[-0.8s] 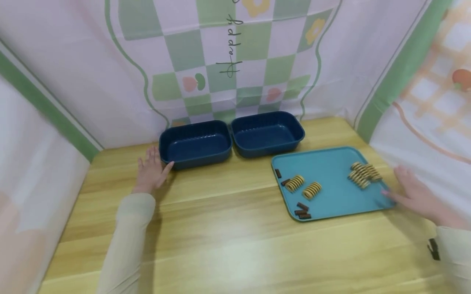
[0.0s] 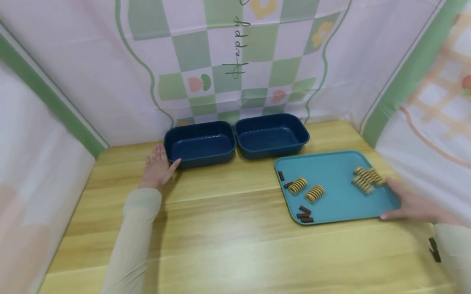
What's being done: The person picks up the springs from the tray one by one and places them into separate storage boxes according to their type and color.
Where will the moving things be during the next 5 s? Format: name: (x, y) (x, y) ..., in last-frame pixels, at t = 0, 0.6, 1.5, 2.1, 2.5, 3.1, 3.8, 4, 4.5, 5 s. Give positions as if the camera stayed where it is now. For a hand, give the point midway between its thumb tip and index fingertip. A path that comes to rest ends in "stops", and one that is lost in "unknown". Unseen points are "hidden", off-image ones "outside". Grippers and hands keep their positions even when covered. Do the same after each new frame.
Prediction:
teal tray: (337, 187) (332, 187) (292, 192) (269, 195) (258, 196) (248, 198) stops
yellow spring: (376, 177) (370, 178) (332, 183) (308, 183) (298, 183) (287, 184) (286, 184) (286, 185) (284, 185) (258, 172)
yellow spring: (364, 175) (356, 176) (318, 181) (292, 184) (275, 187) (259, 191) (248, 195) stops
yellow spring: (363, 185) (352, 190) (306, 199) (276, 207) (260, 212) (247, 214) stops
yellow spring: (315, 194) (311, 195) (278, 210) (257, 216) (243, 214) (229, 213) stops
yellow spring: (297, 186) (294, 188) (256, 195) (230, 196) (216, 194) (205, 196) stops
right hand: (396, 196) (389, 197) (345, 203) (321, 204) (310, 204) (300, 205) (294, 187) (294, 187) (292, 188) (263, 173)

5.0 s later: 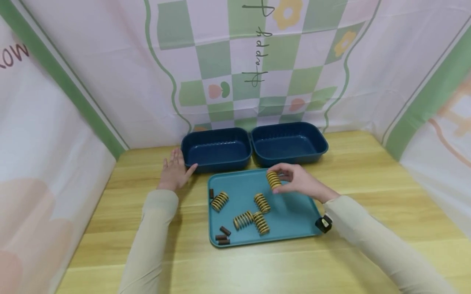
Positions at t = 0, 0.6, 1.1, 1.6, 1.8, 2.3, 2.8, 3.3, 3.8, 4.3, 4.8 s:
yellow spring: (274, 180) (275, 145) (268, 137) (265, 149) stops
yellow spring: (262, 203) (262, 203) (262, 203) (262, 203) (262, 203) (262, 203) (262, 203) (261, 203) (260, 204) (260, 201) (256, 193)
right hand: (280, 181) (284, 142) (274, 137) (273, 148) (273, 148) (273, 145) (270, 185) (267, 203) (266, 205) (265, 204) (260, 195)

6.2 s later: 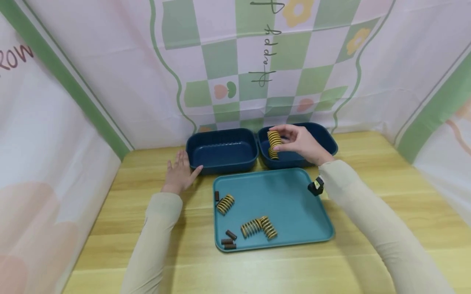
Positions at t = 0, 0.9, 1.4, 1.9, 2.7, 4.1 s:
yellow spring: (274, 141) (282, 151) (279, 151) stops
right hand: (281, 139) (288, 152) (286, 152) (289, 147) (281, 212) (271, 229)

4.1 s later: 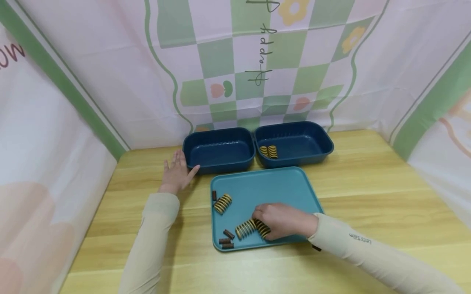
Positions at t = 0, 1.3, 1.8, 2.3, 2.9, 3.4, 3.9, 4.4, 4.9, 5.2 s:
yellow spring: (262, 229) (259, 211) (264, 189) (273, 144) (284, 146) (282, 152) stops
right hand: (269, 228) (267, 211) (272, 187) (280, 143) (290, 148) (290, 152) (289, 151) (285, 150) (266, 196) (260, 221)

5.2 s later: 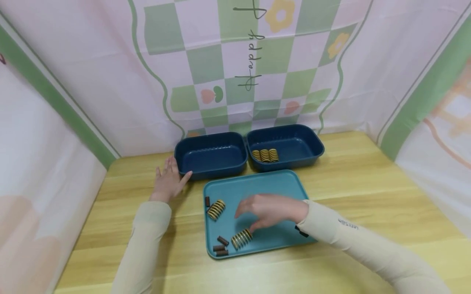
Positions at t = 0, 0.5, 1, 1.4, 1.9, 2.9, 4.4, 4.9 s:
yellow spring: (241, 238) (239, 240) (237, 240) (237, 240) (237, 240) (240, 223) (255, 193) (266, 169)
right hand: (253, 224) (248, 243) (249, 239) (249, 239) (249, 238) (245, 228) (260, 187) (273, 164)

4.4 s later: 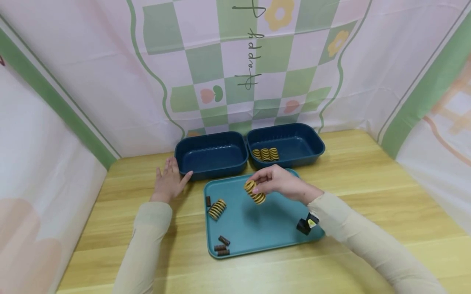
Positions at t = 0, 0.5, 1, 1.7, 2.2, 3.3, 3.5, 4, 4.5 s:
yellow spring: (255, 192) (266, 168) (278, 149) (289, 149) (283, 153) stops
right hand: (260, 186) (273, 163) (285, 145) (299, 149) (292, 152) (286, 146) (273, 151) (240, 182) (224, 212)

